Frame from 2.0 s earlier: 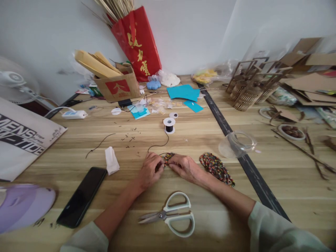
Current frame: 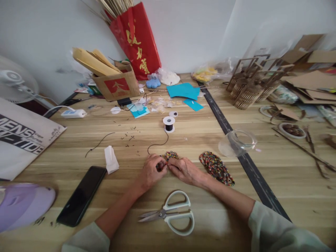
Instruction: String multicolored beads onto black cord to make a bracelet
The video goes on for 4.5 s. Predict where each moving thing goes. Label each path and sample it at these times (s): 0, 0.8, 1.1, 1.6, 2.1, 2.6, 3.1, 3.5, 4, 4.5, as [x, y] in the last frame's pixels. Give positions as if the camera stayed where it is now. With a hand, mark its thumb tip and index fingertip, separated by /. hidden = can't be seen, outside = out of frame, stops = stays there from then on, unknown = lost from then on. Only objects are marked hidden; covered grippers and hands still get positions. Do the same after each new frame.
multicolored bead bracelet: [161, 167] [160, 166] [161, 167] [161, 167] [161, 168] [162, 168] [165, 172] stops
right hand: [171, 167]/[171, 172] [171, 165]/[169, 169] [171, 165]/[170, 169] [170, 167]/[171, 171] [171, 165]/[170, 170] [169, 163]/[167, 165] [170, 162]/[165, 164] [170, 161]/[166, 157] [167, 168]/[170, 169] [167, 167]/[170, 168]

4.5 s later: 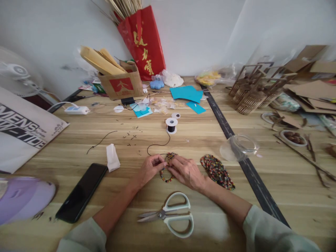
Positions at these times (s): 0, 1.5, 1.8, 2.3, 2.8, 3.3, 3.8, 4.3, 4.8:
multicolored bead bracelet: [166, 173] [167, 174] [166, 173] [163, 170] [161, 168] [156, 166] [153, 163] stops
white-handled scissors: [169, 214] [169, 214] [169, 214] [169, 214] [167, 213] [183, 199] [175, 167] [176, 163] [175, 161]
black cord from the spool: [153, 145] [153, 145] [150, 145] [146, 147] stops
left hand: [169, 164]/[164, 166] [169, 171]/[166, 167] [168, 170]/[166, 166] [164, 169]/[164, 164] [163, 170]/[165, 161] [158, 162]/[161, 158] [155, 158]/[155, 154] stops
right hand: [169, 168]/[171, 169] [171, 169]/[171, 173] [169, 168]/[170, 172] [171, 194]/[167, 189] [176, 226]/[158, 211] [183, 214]/[173, 193] [174, 175]/[169, 159] [174, 168]/[169, 155] [175, 165]/[169, 153]

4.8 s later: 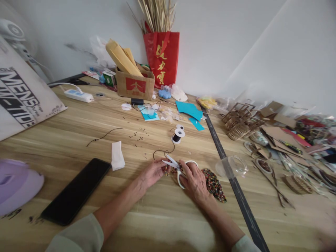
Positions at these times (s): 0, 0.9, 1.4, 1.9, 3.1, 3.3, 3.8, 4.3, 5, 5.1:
multicolored bead bracelet: [166, 169] [163, 165] [159, 158] [161, 159] [170, 169] [170, 169] [171, 169] [171, 169] [165, 162] [164, 161]
white-handled scissors: [180, 169] [177, 163] [169, 154] [182, 156] [193, 192] [192, 191] [188, 186] [187, 186] [186, 205] [182, 207]
black cord from the spool: [158, 150] [154, 153] [160, 153] [166, 152] [173, 147] [174, 147] [174, 147] [173, 147] [176, 149] [176, 149]
left hand: [169, 163]/[169, 161] [164, 159]/[164, 158] [157, 152]/[156, 152] [161, 155]/[160, 155] [176, 165]/[171, 167] [176, 165]/[172, 167] [176, 167]/[172, 168] [176, 166]/[172, 169] [167, 155]/[166, 159] [166, 154]/[165, 158]
right hand: [182, 173]/[179, 160] [177, 166]/[171, 156] [170, 157]/[164, 149] [184, 161]/[178, 151] [194, 189]/[182, 195] [194, 187]/[180, 192] [188, 181]/[175, 184] [187, 180]/[175, 184] [184, 210]/[178, 202] [185, 212]/[177, 202]

